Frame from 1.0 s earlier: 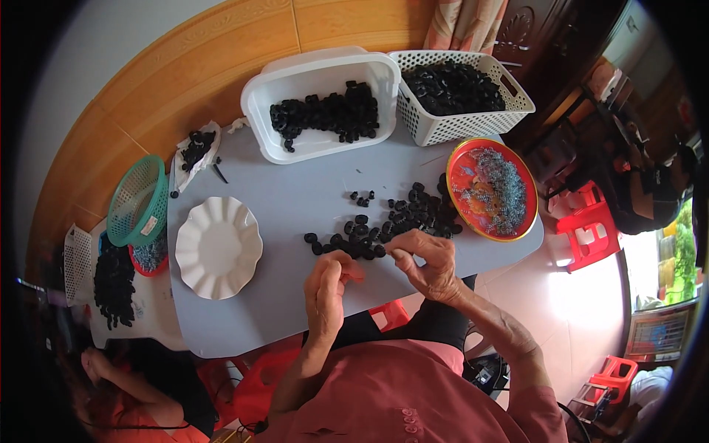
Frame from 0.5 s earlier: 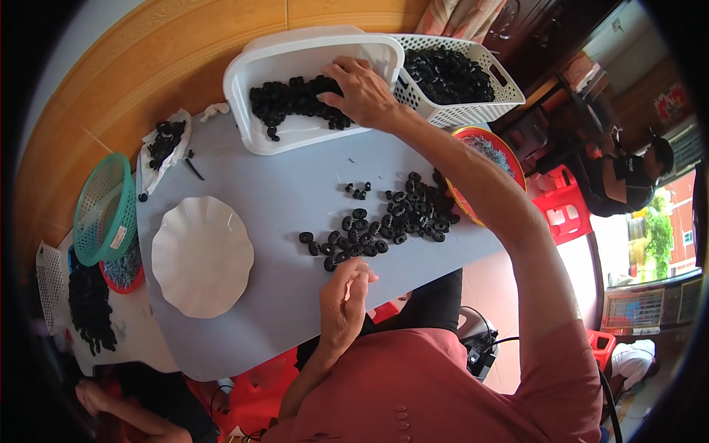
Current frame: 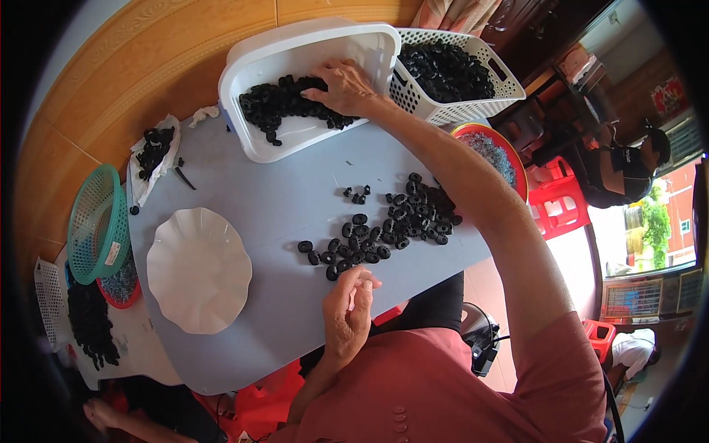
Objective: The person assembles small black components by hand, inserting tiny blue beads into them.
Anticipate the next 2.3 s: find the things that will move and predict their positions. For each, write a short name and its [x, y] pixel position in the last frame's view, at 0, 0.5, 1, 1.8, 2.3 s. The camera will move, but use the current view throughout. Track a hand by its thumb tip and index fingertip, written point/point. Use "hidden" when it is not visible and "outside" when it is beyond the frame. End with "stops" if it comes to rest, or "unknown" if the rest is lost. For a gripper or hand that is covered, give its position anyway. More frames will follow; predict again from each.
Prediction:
handful of small black components: [332, 109] [332, 137] [351, 153] stops
left hand: [367, 284]/[371, 276] [365, 281]/[371, 272] [365, 275]/[358, 258] [243, 103]/[229, 101] [229, 126]/[211, 112]
right hand: [306, 95]/[312, 74] [313, 129]/[313, 113] [345, 221]/[338, 198] [393, 251]/[392, 235] [390, 254]/[386, 240]

